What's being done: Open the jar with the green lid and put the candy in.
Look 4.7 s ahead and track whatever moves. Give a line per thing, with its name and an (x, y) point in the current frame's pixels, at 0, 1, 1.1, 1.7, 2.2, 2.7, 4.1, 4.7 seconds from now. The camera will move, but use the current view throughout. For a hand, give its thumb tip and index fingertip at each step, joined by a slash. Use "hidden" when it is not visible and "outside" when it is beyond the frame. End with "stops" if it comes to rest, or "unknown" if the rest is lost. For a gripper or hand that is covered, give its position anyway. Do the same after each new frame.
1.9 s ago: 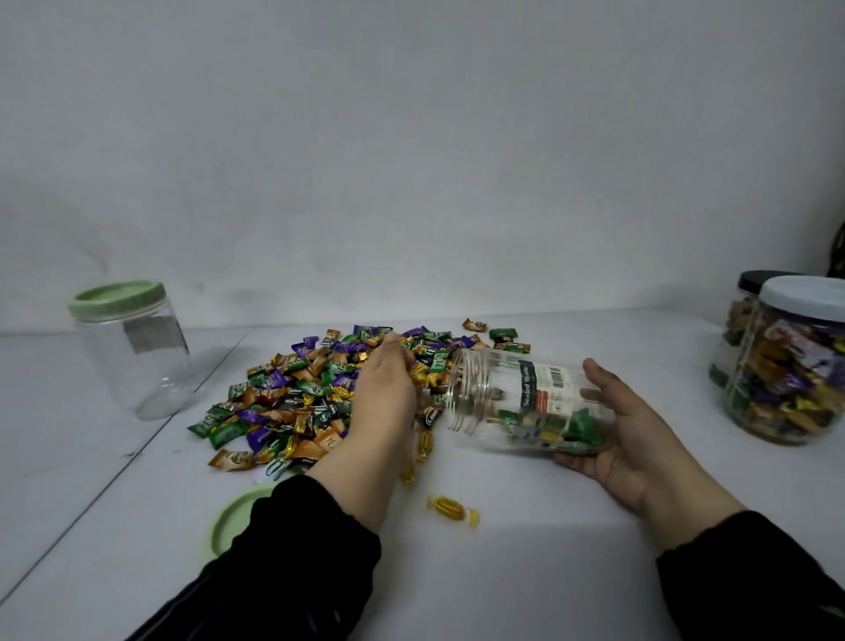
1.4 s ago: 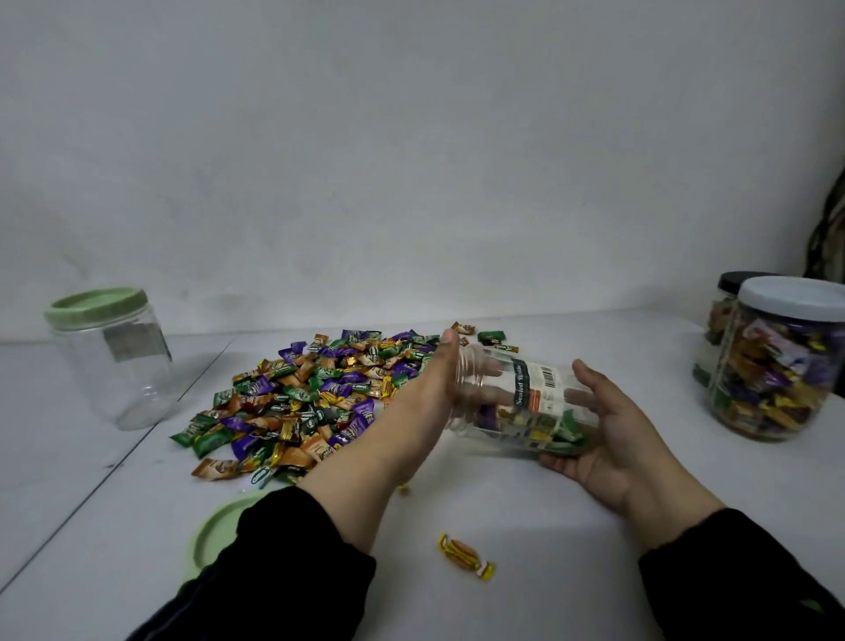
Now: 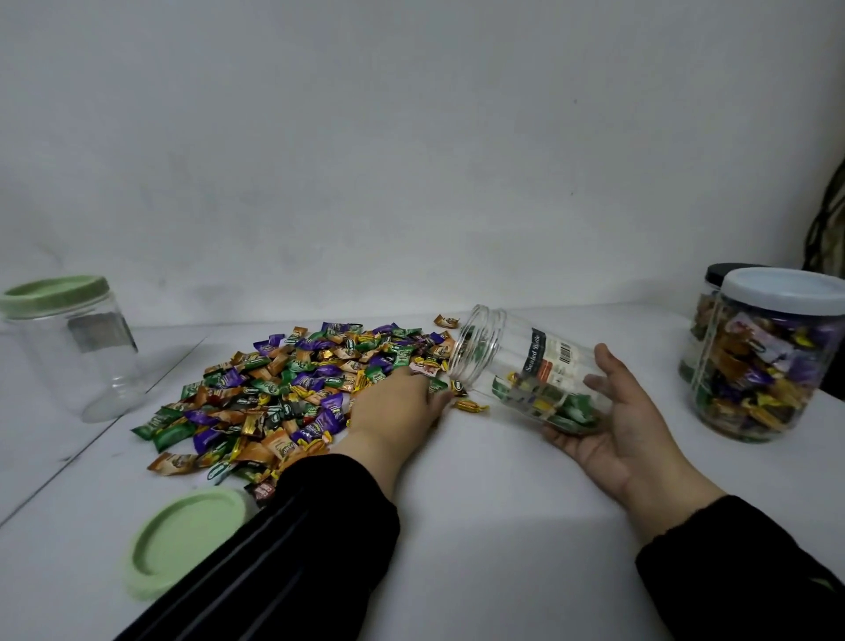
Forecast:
clear labeled plastic jar: (533, 374) (543, 365) (557, 359) (541, 370) (523, 387) (552, 358) (524, 381) (588, 348)
gold-wrapped toffee: (467, 404) (467, 404) (467, 404) (467, 404) (467, 404) (467, 404) (441, 298) hidden
left hand: (446, 374)/(420, 400) (431, 339)/(442, 344) (450, 385)/(448, 362) (444, 363)/(427, 383) (431, 323)/(450, 341) (433, 324)/(454, 339) (443, 298)/(443, 322) (481, 356)/(472, 344)
right hand: (591, 344)/(578, 371) (604, 339)/(590, 368) (614, 335)/(596, 364) (597, 343)/(588, 370) (572, 352)/(565, 367) (613, 339)/(581, 366) (572, 350)/(546, 373) (658, 338)/(616, 362)

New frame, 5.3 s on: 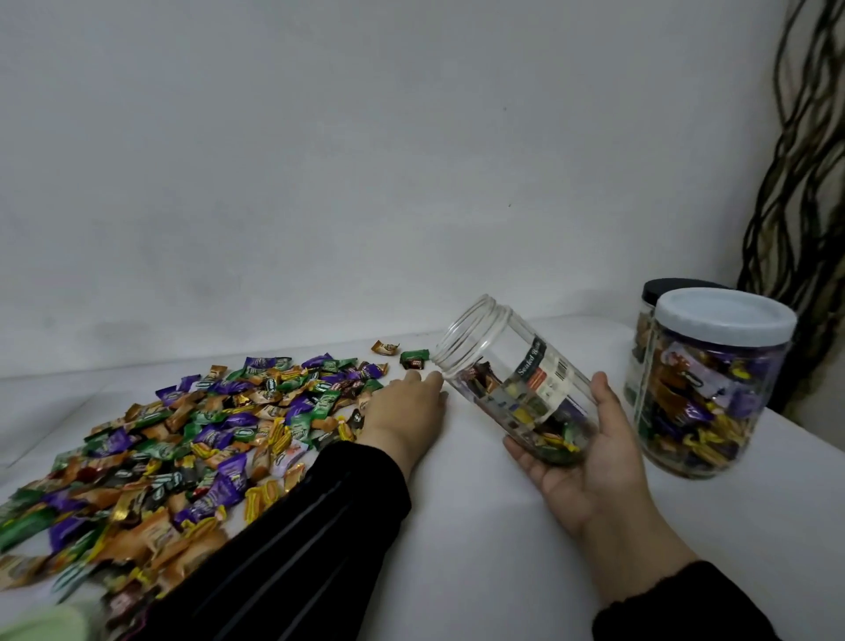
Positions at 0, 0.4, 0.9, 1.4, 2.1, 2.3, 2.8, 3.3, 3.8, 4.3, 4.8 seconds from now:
clear labeled plastic jar: (519, 381) (510, 389) (505, 398) (508, 388) (510, 382) (509, 379) (501, 383) (495, 392) (498, 388) (489, 393) (488, 401)
green-wrapped candy: (415, 357) (415, 357) (415, 357) (415, 357) (415, 357) (407, 357) (383, 357) hidden hidden hidden hidden
left hand: (440, 388)/(430, 382) (398, 378)/(390, 398) (416, 289)/(418, 338) (344, 290)/(415, 331) (430, 370)/(417, 346) (420, 370)/(412, 358) (396, 349)/(377, 372) (408, 312)/(438, 333) (396, 433)/(393, 408) (372, 373)/(355, 395) (389, 305)/(417, 328)
right hand: (586, 369)/(543, 386) (574, 371)/(537, 388) (556, 374)/(525, 392) (572, 371)/(536, 385) (579, 371)/(535, 377) (576, 370)/(534, 377) (562, 364)/(531, 377) (545, 370)/(517, 387) (555, 365)/(523, 378) (544, 370)/(518, 382) (535, 372)/(507, 383)

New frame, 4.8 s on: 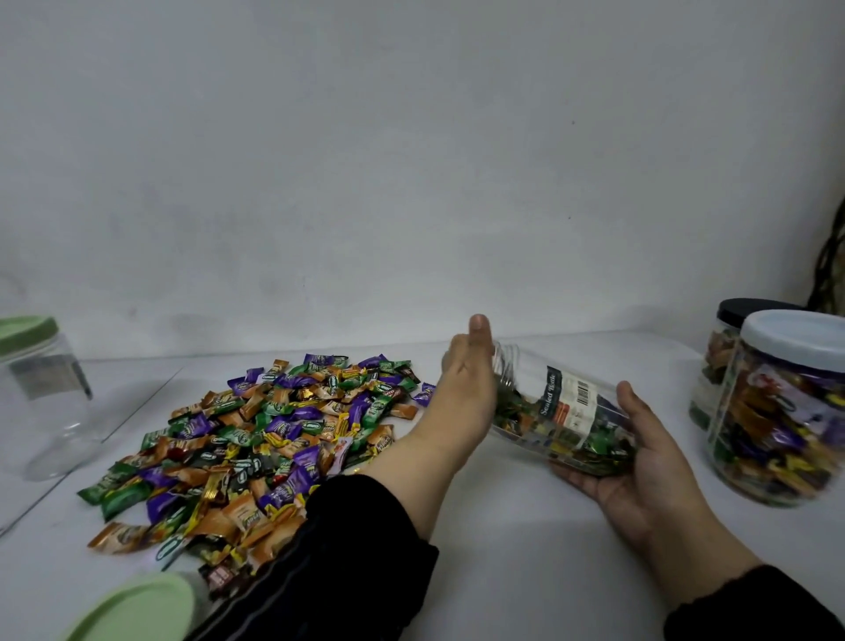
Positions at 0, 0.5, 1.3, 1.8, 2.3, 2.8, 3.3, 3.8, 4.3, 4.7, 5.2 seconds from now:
clear labeled plastic jar: (558, 411) (565, 399) (551, 406) (562, 403) (540, 388) (522, 399) (524, 406) (543, 389) (525, 399) (520, 401) (500, 418)
left hand: (478, 311)/(492, 335) (467, 428)/(454, 415) (384, 342)/(396, 372) (493, 319)/(537, 364) (425, 414)/(414, 391) (381, 332)/(386, 376) (438, 276)/(463, 317) (432, 317)/(439, 339) (444, 441)/(421, 423) (412, 397)/(392, 419) (337, 313)/(373, 341)
right hand: (612, 385)/(576, 394) (630, 380)/(588, 390) (611, 384)/(577, 395) (616, 384)/(574, 396) (602, 387)/(547, 393) (588, 386)/(537, 395) (580, 384)/(532, 396) (608, 381)/(558, 388) (587, 384)/(542, 392) (582, 384)/(539, 394) (552, 394)/(515, 406)

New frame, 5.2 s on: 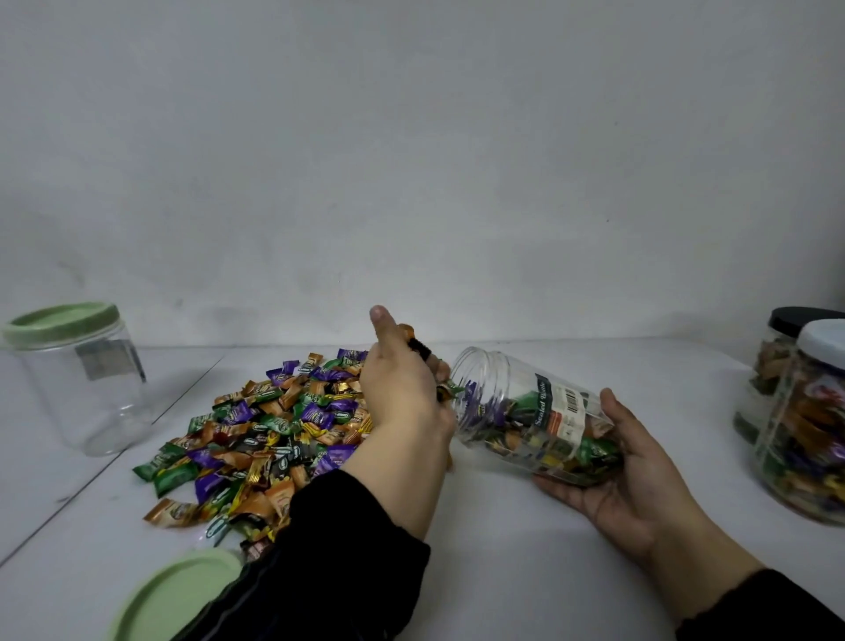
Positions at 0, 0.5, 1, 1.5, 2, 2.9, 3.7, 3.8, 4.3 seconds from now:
clear labeled plastic jar: (539, 419) (556, 407) (528, 384) (555, 386) (593, 389) (510, 407) (542, 388) (539, 388) (522, 394)
left hand: (382, 308)/(416, 337) (469, 300)/(502, 329) (530, 356)/(485, 314) (474, 392)/(466, 383) (469, 409)/(448, 404) (468, 270)/(464, 328) (412, 407)/(384, 396) (414, 403)/(386, 390) (430, 294)/(429, 346)
right hand: (595, 396)/(553, 408) (619, 390)/(568, 400) (528, 467)/(548, 389) (533, 446)/(578, 379) (566, 407)/(583, 392) (503, 482)/(543, 388) (519, 454)/(571, 387) (516, 456)/(569, 385) (506, 464)/(551, 383)

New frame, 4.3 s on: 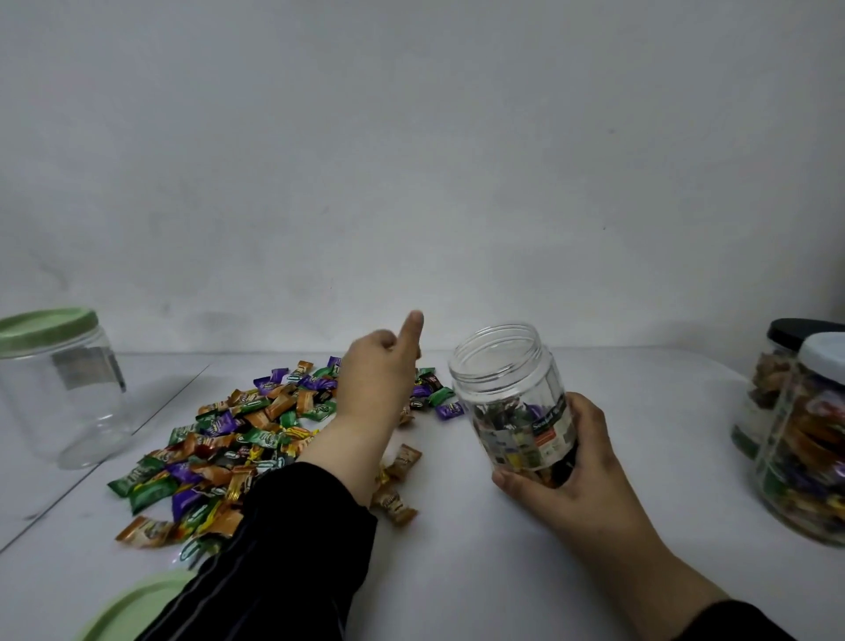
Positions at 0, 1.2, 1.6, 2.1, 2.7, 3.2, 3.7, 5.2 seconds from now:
clear labeled plastic jar: (515, 407) (530, 405) (499, 412) (472, 444) (535, 402) (543, 400) (529, 399) (517, 400)
left hand: (420, 303)/(420, 356) (442, 471)/(420, 456) (402, 383)/(386, 424) (407, 310)/(424, 355) (440, 356)/(445, 340) (467, 409)/(452, 390) (434, 351)/(420, 400) (449, 405)/(437, 383)
right hand: (498, 481)/(545, 396) (504, 472)/(562, 396) (488, 490)/(532, 397) (470, 514)/(499, 407) (506, 456)/(565, 392) (514, 447)/(569, 392) (503, 453)/(559, 388) (503, 447)/(547, 387)

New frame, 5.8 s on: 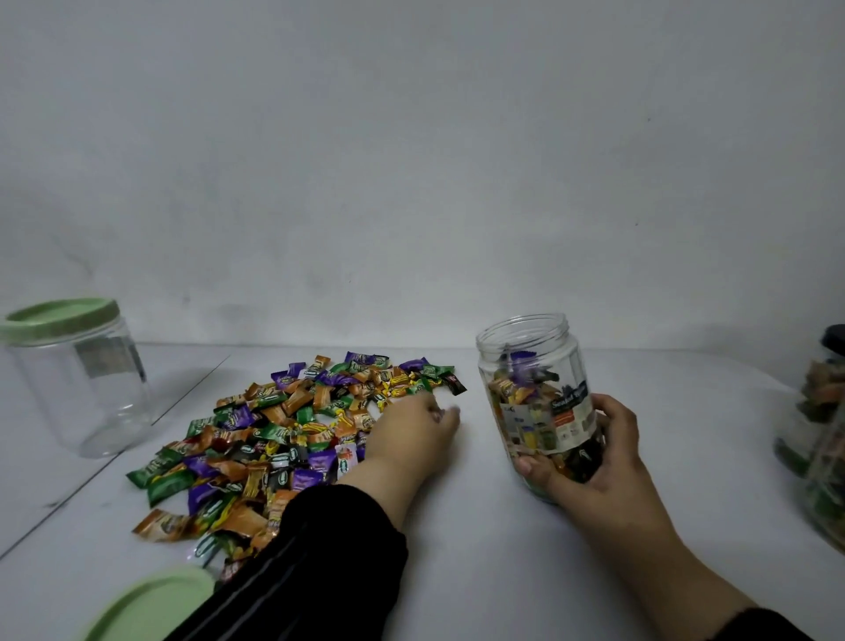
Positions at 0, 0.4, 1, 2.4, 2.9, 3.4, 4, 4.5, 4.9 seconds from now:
clear labeled plastic jar: (540, 403) (508, 421) (561, 399) (556, 408) (552, 401) (558, 402) (545, 406) (547, 412) (542, 406)
purple-wrapped candy: (480, 360) (480, 317) hidden hidden hidden hidden hidden hidden hidden
left hand: (449, 383)/(434, 406) (461, 292)/(466, 327) (427, 356)/(424, 355) (619, 284)/(579, 328) (475, 328)/(479, 346) (425, 457)/(401, 437) (499, 295)/(463, 349) (615, 267)/(579, 329) (454, 363)/(453, 354)
right hand: (522, 469)/(575, 401) (499, 496)/(540, 399) (527, 451)/(592, 405) (519, 462)/(584, 408) (520, 461)/(582, 409) (522, 455)/(586, 402) (511, 465)/(571, 404) (513, 466)/(568, 412) (510, 467)/(569, 411)

